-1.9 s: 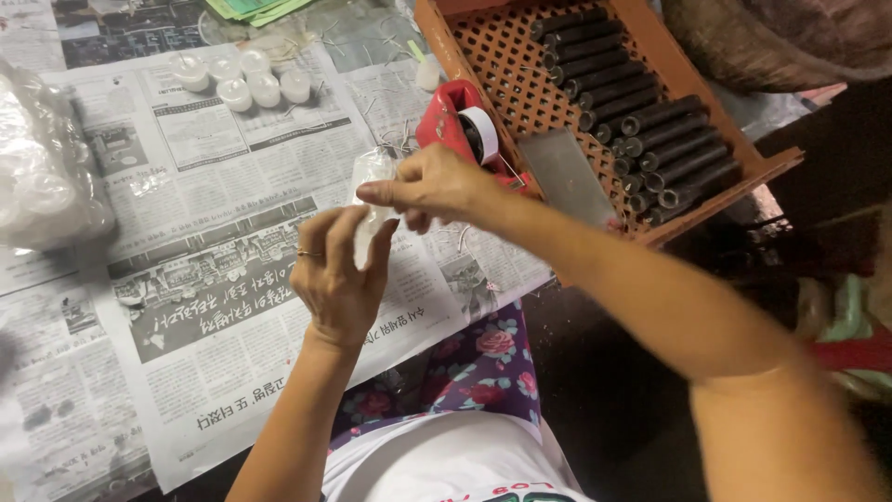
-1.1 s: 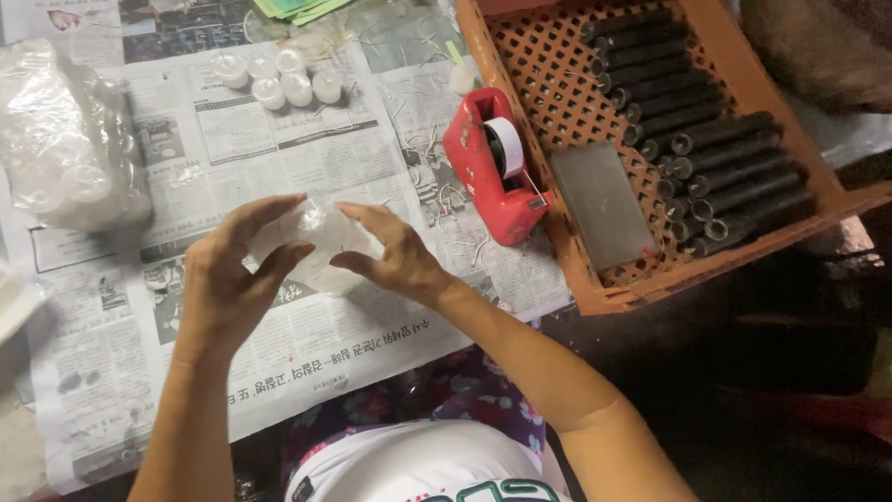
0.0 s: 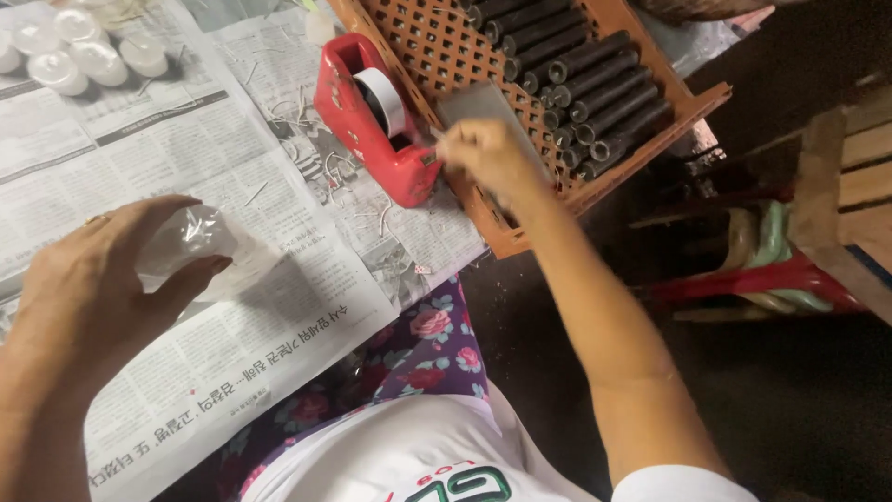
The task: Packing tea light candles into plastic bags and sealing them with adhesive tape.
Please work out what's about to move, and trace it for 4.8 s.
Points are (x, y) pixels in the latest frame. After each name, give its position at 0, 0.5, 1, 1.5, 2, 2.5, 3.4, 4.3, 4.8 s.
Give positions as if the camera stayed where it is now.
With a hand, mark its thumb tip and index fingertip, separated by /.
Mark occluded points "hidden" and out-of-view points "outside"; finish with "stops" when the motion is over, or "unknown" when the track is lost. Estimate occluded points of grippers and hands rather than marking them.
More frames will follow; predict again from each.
clear plastic bag of tea light candles: (205, 251) (210, 246) (210, 256) (211, 258) (187, 242) (209, 262) (219, 268) (195, 255) (199, 264)
left hand: (219, 270)/(190, 204) (223, 262)/(199, 199) (244, 273)/(209, 219) (239, 273)/(205, 225) (202, 248)/(152, 200) (231, 324)/(145, 199) (236, 292)/(180, 238) (118, 202)/(126, 211) (358, 150)/(356, 130)
right hand: (443, 146)/(448, 164) (430, 185)/(429, 190) (354, 210)/(367, 230) (201, 250)/(248, 239) (229, 192)/(230, 169) (212, 293)/(202, 225) (443, 133)/(439, 139) (451, 179)/(451, 185) (459, 175)/(457, 182)

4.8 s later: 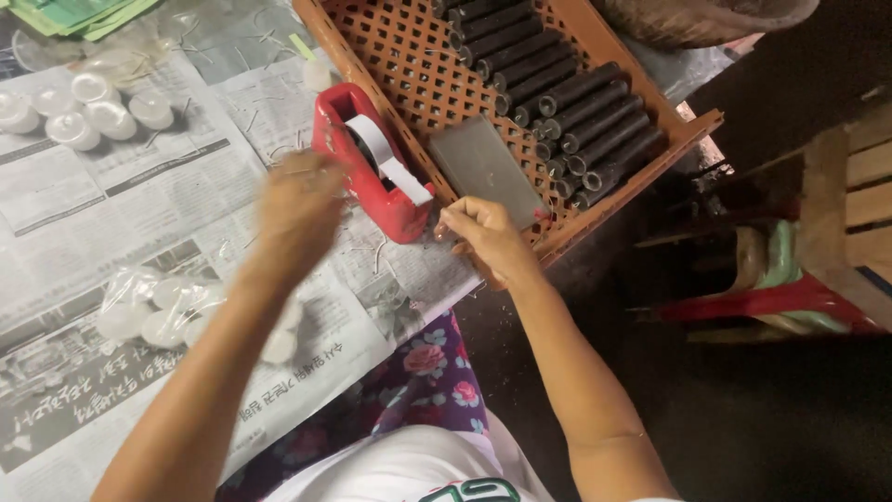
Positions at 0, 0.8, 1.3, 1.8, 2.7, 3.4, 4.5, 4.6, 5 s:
clear plastic bag of tea light candles: (192, 312) (192, 312) (210, 318) (252, 303) (196, 320) (132, 312) (190, 326) stops
nearly empty tape roll with loose tail: (368, 145) (363, 131) (366, 141) (366, 141) (366, 141) (366, 141) (366, 141) (366, 141) (360, 126)
left hand: (345, 189)/(342, 172) (386, 171)/(389, 179) (144, 303)/(80, 289) (199, 286)/(177, 288) (215, 342)/(170, 303) (120, 339)/(49, 320) (224, 421)/(193, 390) (231, 420)/(174, 384) (124, 362)/(69, 361)
right hand: (441, 213)/(441, 219) (421, 224)/(424, 224) (433, 267)/(432, 270) (330, 299)/(331, 302) (199, 312)/(235, 305) (134, 264)/(122, 254) (250, 230)/(253, 197) (296, 177)/(291, 158) (354, 134)/(374, 122)

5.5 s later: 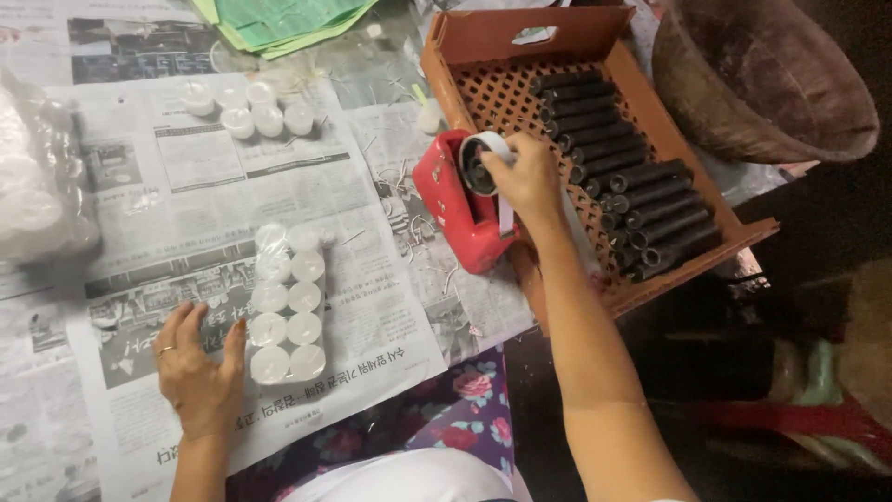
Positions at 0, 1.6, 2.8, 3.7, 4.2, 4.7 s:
nearly empty tape roll with loose tail: (485, 163) (423, 281) (239, 204) stops
black tape dispenser spool: (478, 167) (288, 380) (182, 349) (460, 240) (486, 149) (460, 152)
left hand: (242, 324)/(207, 308) (312, 390)/(283, 337) (206, 345)/(151, 322) (337, 321)/(268, 277) (336, 315)/(271, 274) (328, 319)/(270, 278)
right hand: (486, 160)/(501, 158) (417, 316)/(433, 313) (382, 256)/(375, 243) (483, 234)/(470, 216) (490, 154)/(499, 134) (455, 167)/(464, 144)

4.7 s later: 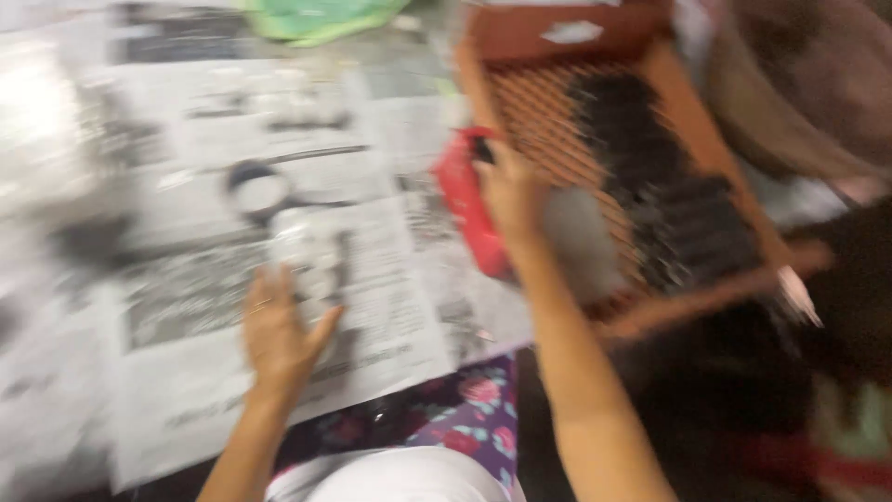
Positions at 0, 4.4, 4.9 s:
right hand: (477, 165)/(488, 142) (365, 315)/(376, 280) (465, 246)/(522, 220)

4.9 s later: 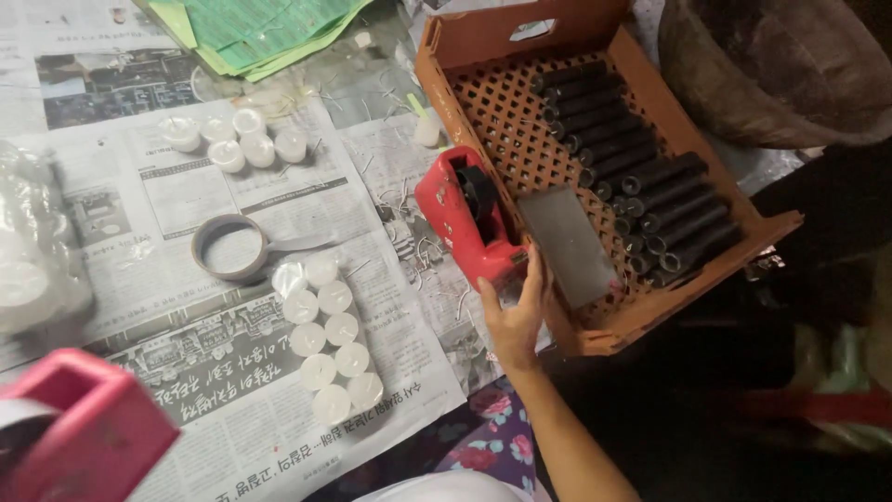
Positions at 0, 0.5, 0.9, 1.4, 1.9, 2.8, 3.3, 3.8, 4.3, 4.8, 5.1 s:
red tape dispenser: (471, 223) (435, 168) (409, 150) stops
black tape dispenser spool: (477, 191) (438, 135) (414, 119) stops
pink tape dispenser: hidden hidden (402, 308) (454, 285) (458, 308) (452, 283) stops
white-looking tape roll: hidden hidden (450, 275) (480, 275) (476, 296) (463, 268) stops
right hand: (479, 278)/(535, 245) (438, 215)/(486, 181) (512, 260)/(466, 259) (542, 278)/(524, 267) (530, 224)/(485, 227) (474, 259)/(462, 243) (487, 246)/(475, 243) (481, 228)/(473, 223) (479, 242)/(463, 231) (493, 278)/(488, 262) (472, 296)/(477, 282)

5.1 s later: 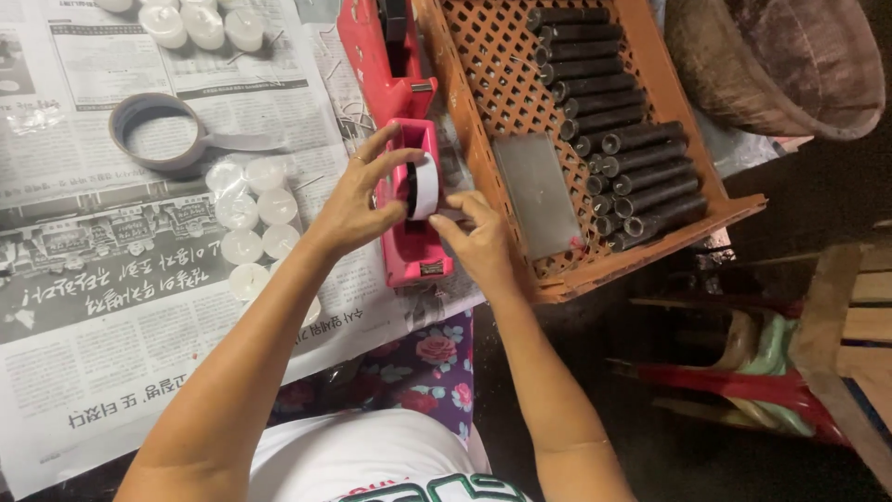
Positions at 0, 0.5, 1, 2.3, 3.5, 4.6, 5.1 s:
left hand: (397, 208)/(424, 154) (406, 227)/(425, 149) (425, 226)/(425, 146) (421, 206)/(418, 139) (414, 227)/(415, 144) (411, 221)/(416, 145) (412, 218)/(414, 142)
right hand: (430, 220)/(438, 207) (432, 203)/(435, 216) (435, 174)/(433, 196) (427, 211)/(426, 209) (428, 198)/(428, 194) stops

